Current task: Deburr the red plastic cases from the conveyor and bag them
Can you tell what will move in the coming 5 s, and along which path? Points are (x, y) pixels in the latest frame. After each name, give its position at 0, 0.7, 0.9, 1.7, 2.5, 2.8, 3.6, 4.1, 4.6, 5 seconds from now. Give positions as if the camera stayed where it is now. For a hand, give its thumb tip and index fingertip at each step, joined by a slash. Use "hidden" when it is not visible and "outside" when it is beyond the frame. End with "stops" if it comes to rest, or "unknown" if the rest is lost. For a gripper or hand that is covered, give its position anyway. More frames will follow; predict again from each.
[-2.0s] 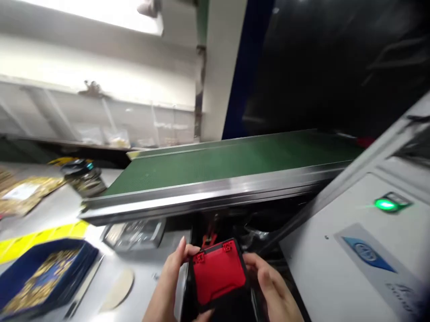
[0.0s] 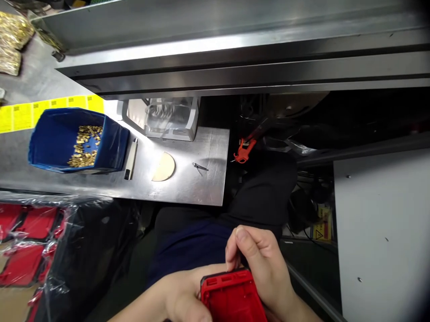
red plastic case with black rim: (232, 300) (226, 305) (228, 305) (226, 303) (189, 300) (197, 297) (201, 298) (205, 300) (199, 297) (198, 301)
small metal nail clipper: (200, 167) (200, 167) (200, 167) (200, 167) (208, 188) (220, 221) (204, 260) (221, 183) (203, 254) (198, 259)
left hand: outside/(261, 318) outside outside outside/(259, 305) (144, 314)/(203, 238) outside/(208, 235) outside/(217, 245) outside/(219, 247) (187, 317)/(223, 255) (192, 319)/(221, 256)
right hand: (235, 228)/(228, 264) (232, 237)/(227, 272) (235, 235)/(225, 267) (277, 230)/(269, 260) (201, 189)/(203, 187) (209, 229)/(209, 221) (205, 272)/(198, 267) (217, 191)/(219, 188) (210, 260)/(203, 255) (207, 262)/(200, 260)

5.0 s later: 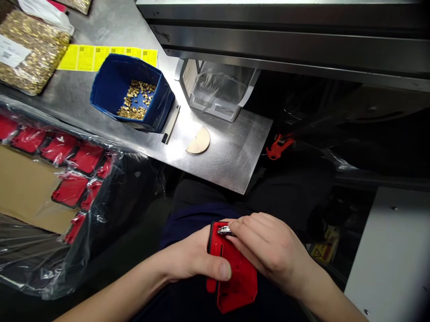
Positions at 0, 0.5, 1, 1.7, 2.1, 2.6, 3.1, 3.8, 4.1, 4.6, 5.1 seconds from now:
red plastic case with black rim: (233, 267) (234, 268) (224, 257) (234, 257) (221, 250) (203, 244) (200, 205) (218, 206) (215, 207) (207, 216) (210, 256)
small metal nail clipper: (226, 231) (267, 213) (235, 246) (261, 200) (244, 174) (236, 146) stops
left hand: (235, 280)/(253, 236) (237, 294)/(253, 238) (247, 321)/(246, 224) (234, 287)/(242, 218) (201, 251)/(232, 212) (175, 217)/(233, 216) (186, 187)/(213, 188) (200, 225)/(200, 183) (214, 231)/(203, 183) (190, 211)/(219, 211) (180, 270)/(241, 234)
right hand: (236, 236)/(229, 233) (257, 228)/(257, 223) (232, 258)/(230, 262) (254, 206)/(255, 211) (237, 178)/(240, 177) (228, 150)/(235, 149) (224, 221)/(219, 205) (227, 203)/(217, 204) (223, 210)/(215, 212) (211, 267)/(203, 245) (240, 222)/(231, 211)

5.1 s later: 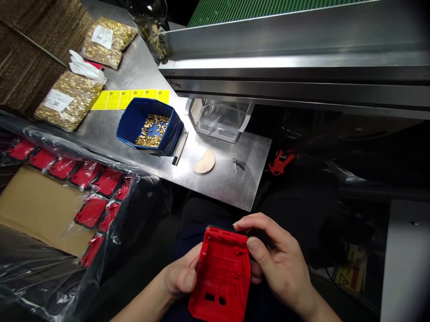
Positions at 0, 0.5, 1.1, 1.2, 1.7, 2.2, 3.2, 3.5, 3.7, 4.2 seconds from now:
red plastic case with black rim: (222, 274) (232, 289) (246, 287) (245, 286) (223, 237) (220, 242) (244, 241) (230, 243) (204, 243) (192, 247)
left hand: (197, 285)/(250, 252) outside/(259, 277) outside/(266, 266) (239, 320)/(262, 263) (214, 212)/(236, 216) (212, 211)/(237, 214) (223, 219)/(234, 207) (211, 211)/(235, 207) (193, 211)/(214, 211) (180, 220)/(202, 216)
right hand: (248, 240)/(239, 229) (246, 236)/(233, 248) (234, 237)/(225, 237) (230, 231)/(223, 231) (233, 274)/(227, 260) (235, 276)/(222, 268) (258, 224)/(247, 227) (240, 221)/(228, 222) (231, 217)/(227, 223) (213, 175)/(208, 166)

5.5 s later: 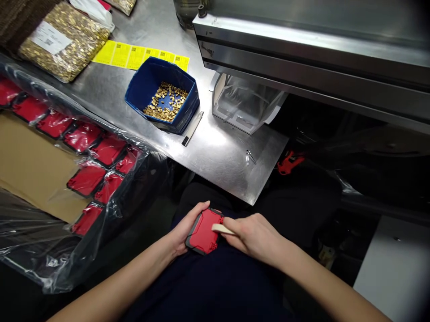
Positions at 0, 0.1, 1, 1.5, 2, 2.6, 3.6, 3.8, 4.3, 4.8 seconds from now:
beige half-round pad: (223, 229) (222, 239) (222, 214) (249, 224) (220, 231) (223, 235) (220, 237) (219, 236) (218, 229) (221, 230)
right hand: (218, 240)/(226, 240) (218, 241)/(225, 241) (220, 228)/(225, 228) (245, 230)/(241, 225) (221, 241)/(225, 243) (221, 238)/(224, 239) stops

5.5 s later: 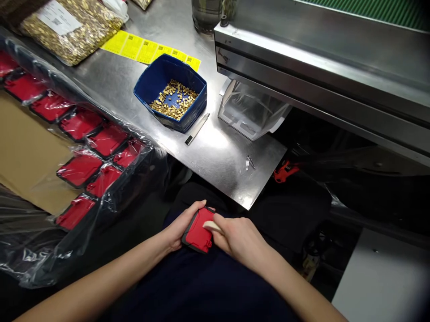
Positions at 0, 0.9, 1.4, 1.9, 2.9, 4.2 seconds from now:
red plastic case with black rim: (200, 230) (199, 234) (185, 220) (189, 215) (186, 221) (238, 205)
beige half-round pad: (212, 226) (217, 236) (218, 153) stops
orange air blow gun: (285, 172) (285, 172) (285, 172) (280, 175) (215, 225) (289, 193)
left hand: (207, 202)/(215, 213) (206, 201)/(215, 213) (179, 191)/(197, 191) (182, 186)/(197, 186) (187, 207)/(191, 193) (229, 194)/(228, 182)
right hand: (215, 234)/(220, 238) (216, 239)/(220, 241) (243, 162)/(241, 163) (291, 176)/(282, 167) (228, 230)/(229, 226) (294, 191)/(285, 181)

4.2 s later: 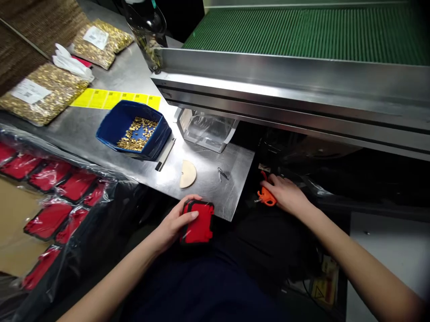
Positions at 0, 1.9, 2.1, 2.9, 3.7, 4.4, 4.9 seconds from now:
red plastic case with black rim: (198, 222) (226, 199) stops
orange air blow gun: (267, 195) (266, 173) stops
small clear plastic bag: hidden hidden (211, 131) (228, 181) (252, 195) (246, 204) (238, 196)
right hand: (271, 193)/(262, 184) (295, 206)/(284, 201) (297, 208)/(287, 203) (226, 179)/(216, 184) (247, 200)/(246, 202) (243, 201)/(249, 209) (247, 198)/(253, 197)

